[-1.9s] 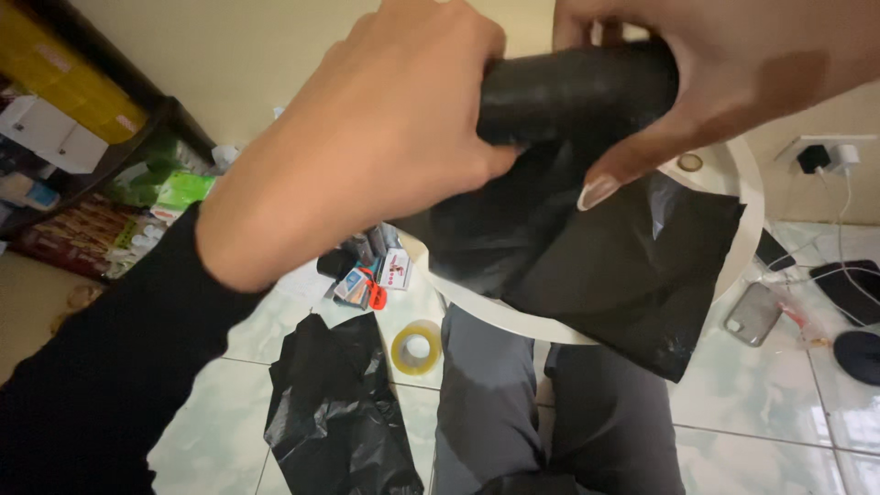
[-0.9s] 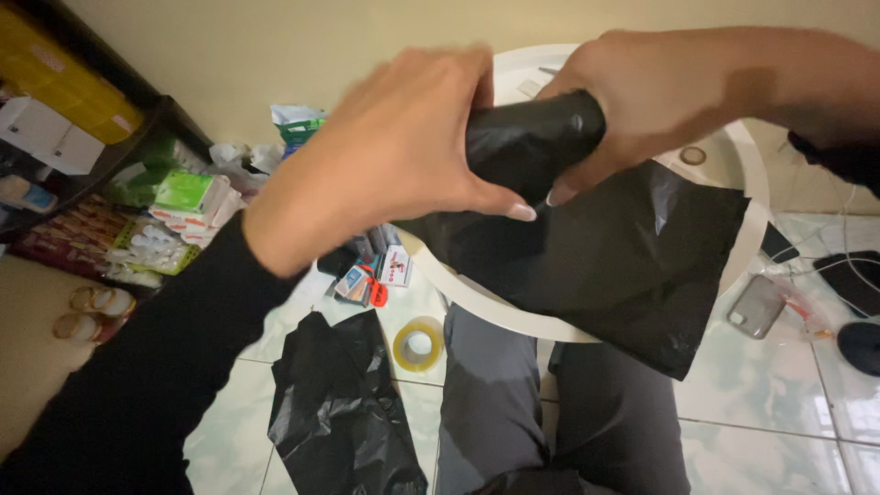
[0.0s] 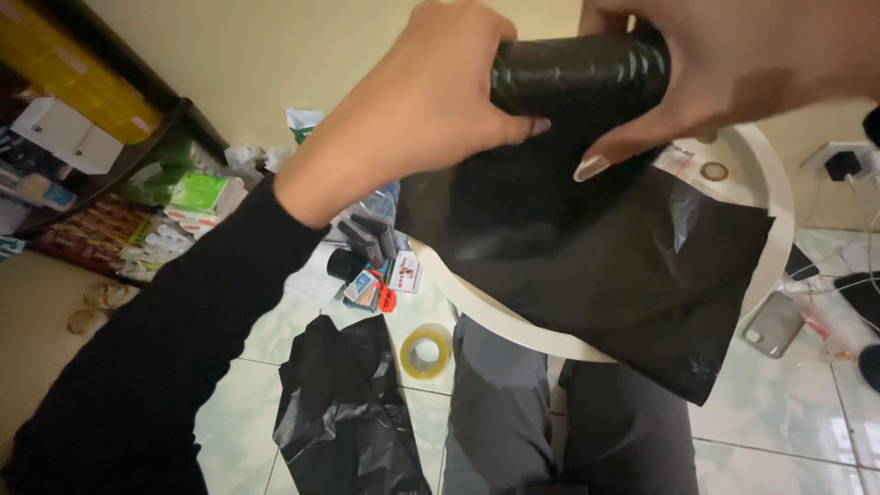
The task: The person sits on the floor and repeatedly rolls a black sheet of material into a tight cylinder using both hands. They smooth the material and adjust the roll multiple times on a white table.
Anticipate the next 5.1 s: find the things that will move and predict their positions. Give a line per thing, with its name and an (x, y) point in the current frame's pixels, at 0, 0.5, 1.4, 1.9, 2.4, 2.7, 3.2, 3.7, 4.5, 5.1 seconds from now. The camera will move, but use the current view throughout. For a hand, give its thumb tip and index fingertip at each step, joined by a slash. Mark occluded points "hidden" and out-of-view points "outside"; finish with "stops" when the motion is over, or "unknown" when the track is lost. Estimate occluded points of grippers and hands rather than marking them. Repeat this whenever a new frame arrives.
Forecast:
black plastic roll: (575, 76) (582, 83) (550, 133) (544, 130) (548, 137) (546, 121) (560, 134) (557, 148) (578, 146) (547, 172)
left hand: (539, 128)/(482, 97) (570, 181)/(531, 57) (521, 186)/(507, 114) (521, 179)/(488, 129) (504, 189)/(489, 158) (513, 191)/(492, 158) (521, 212)/(502, 178) (510, 184)/(487, 141) (529, 184)/(509, 128) (520, 231)/(474, 198)
right hand: (595, 173)/(615, 86) (602, 166)/(614, 138) (580, 193)/(580, 161) (564, 182)/(577, 131) (643, 163)/(570, 85) (624, 169)/(601, 30) (617, 199)/(605, 22) (575, 201)/(585, 164) (585, 222)/(605, 169) (586, 237)/(563, 127)

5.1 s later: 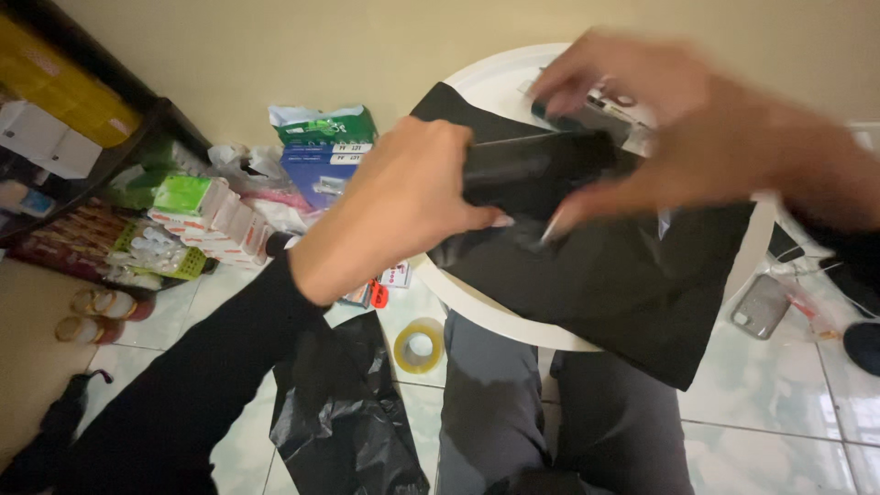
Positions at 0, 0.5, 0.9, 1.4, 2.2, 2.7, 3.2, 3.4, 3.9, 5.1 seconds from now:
black plastic roll: (529, 165) (525, 184) (535, 175) (504, 131) (550, 202) (538, 197) (534, 193) (534, 206) (546, 195) (683, 111)
left hand: (504, 225)/(457, 193) (487, 227)/(479, 194) (480, 203)/(480, 160) (461, 196)/(440, 177) (511, 252)/(505, 225) (519, 232)/(497, 203) (493, 225)/(483, 197) (489, 241)/(482, 224) (505, 222)/(501, 189) (415, 188)/(432, 180)
right hand: (569, 229)/(544, 119) (571, 204)/(585, 168) (570, 230)/(566, 190) (587, 156)/(587, 150) (577, 254)/(566, 169) (562, 240)/(577, 188) (561, 251)/(586, 190) (573, 251)/(585, 199) (599, 215)/(594, 207) (694, 121)/(707, 102)

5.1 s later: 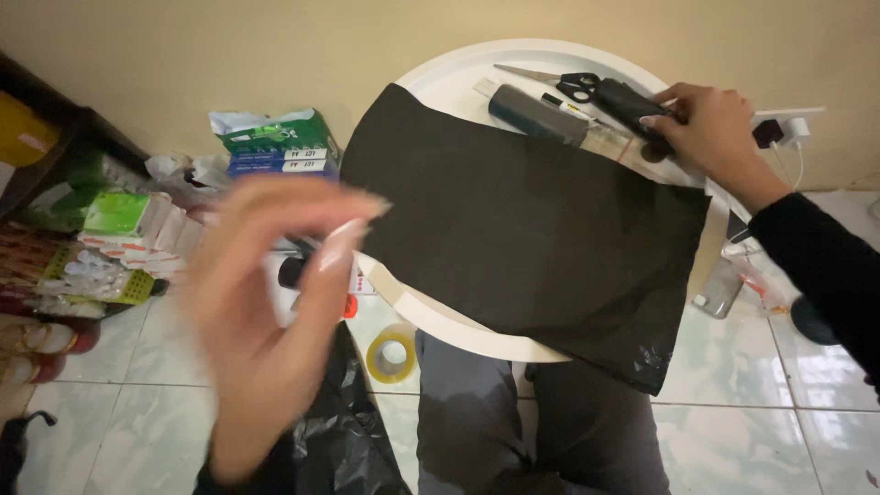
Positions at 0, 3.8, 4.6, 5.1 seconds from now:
long black plastic sheet: (523, 227) (595, 218) (525, 207) (502, 203)
left hand: (347, 236)/(365, 226) (445, 161)/(451, 147) unknown

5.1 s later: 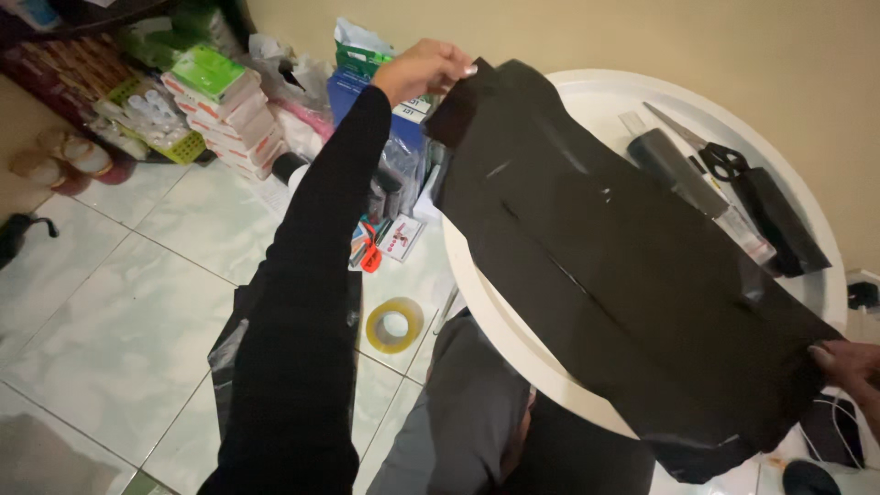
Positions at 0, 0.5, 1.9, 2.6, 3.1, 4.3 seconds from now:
long black plastic sheet: (626, 247) (624, 240) (621, 262) (618, 268) (610, 271) (593, 222)
left hand: (471, 70)/(470, 70) (488, 65)/(471, 66) (613, 165)/(591, 141) (607, 224)/(611, 169) (606, 226)/(607, 176) (600, 216)/(603, 158)
right hand: (816, 348)/(813, 353) (808, 358)/(800, 354) (720, 358)/(719, 330) (692, 364)/(704, 318) (701, 361)/(707, 327) (773, 237)/(797, 220)

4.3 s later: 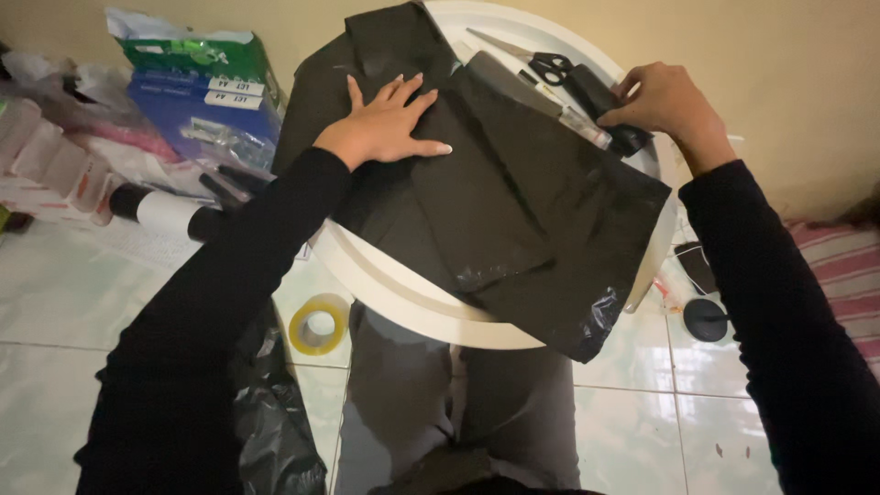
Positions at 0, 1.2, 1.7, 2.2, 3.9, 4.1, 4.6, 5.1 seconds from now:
black plastic roll: (605, 107) (499, 175) (475, 234) (480, 237) (496, 255) (520, 237) (511, 247) (509, 245)
long black plastic sheet: (447, 158) (440, 152) (447, 166) (450, 163) (464, 192) (444, 163) (444, 166) (452, 176)
right hand: (604, 123)/(619, 101) (523, 192)/(510, 165) (501, 249)/(478, 216) (510, 252)/(498, 237) (526, 241)/(504, 233) (527, 234)/(517, 230) (524, 236)/(509, 216) (611, 267)/(557, 264)

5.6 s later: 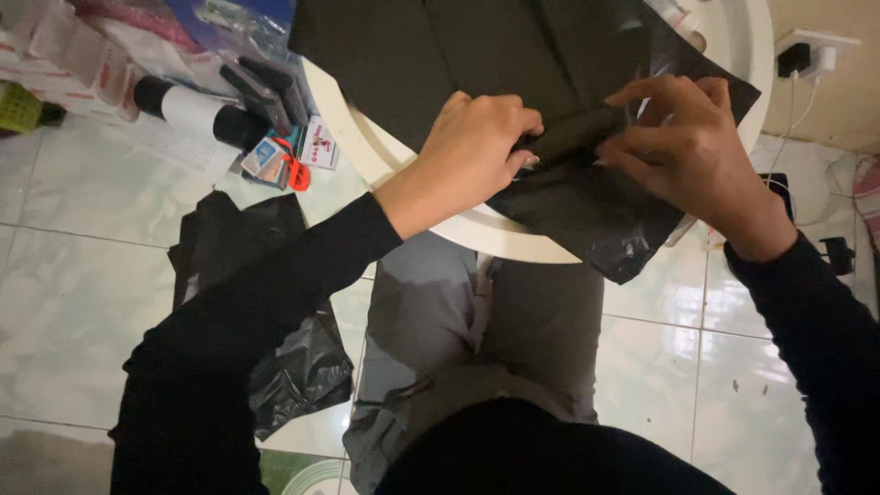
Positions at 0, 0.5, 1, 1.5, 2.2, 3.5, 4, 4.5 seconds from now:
black plastic roll: (561, 136) (557, 138) (560, 135) (552, 140) (520, 142) (529, 165) (528, 174) (521, 178)
long black plastic sheet: (495, 58) (510, 51) (499, 45) (499, 35) (482, 19) (474, 21) (460, 25) (459, 34)
left hand: (530, 156)/(532, 141) (524, 158)/(539, 120) (532, 169)/(539, 135) (531, 150)/(533, 134) (506, 101)/(526, 77) (493, 124)/(505, 58) (486, 128)/(491, 64) (482, 131)/(487, 65)
right hand: (603, 157)/(608, 152) (601, 153)/(609, 146) (601, 151)/(599, 112) (594, 136)/(582, 144) (548, 147)/(538, 126) (561, 158)/(544, 149) (563, 170)/(543, 156) (555, 205)/(533, 162)

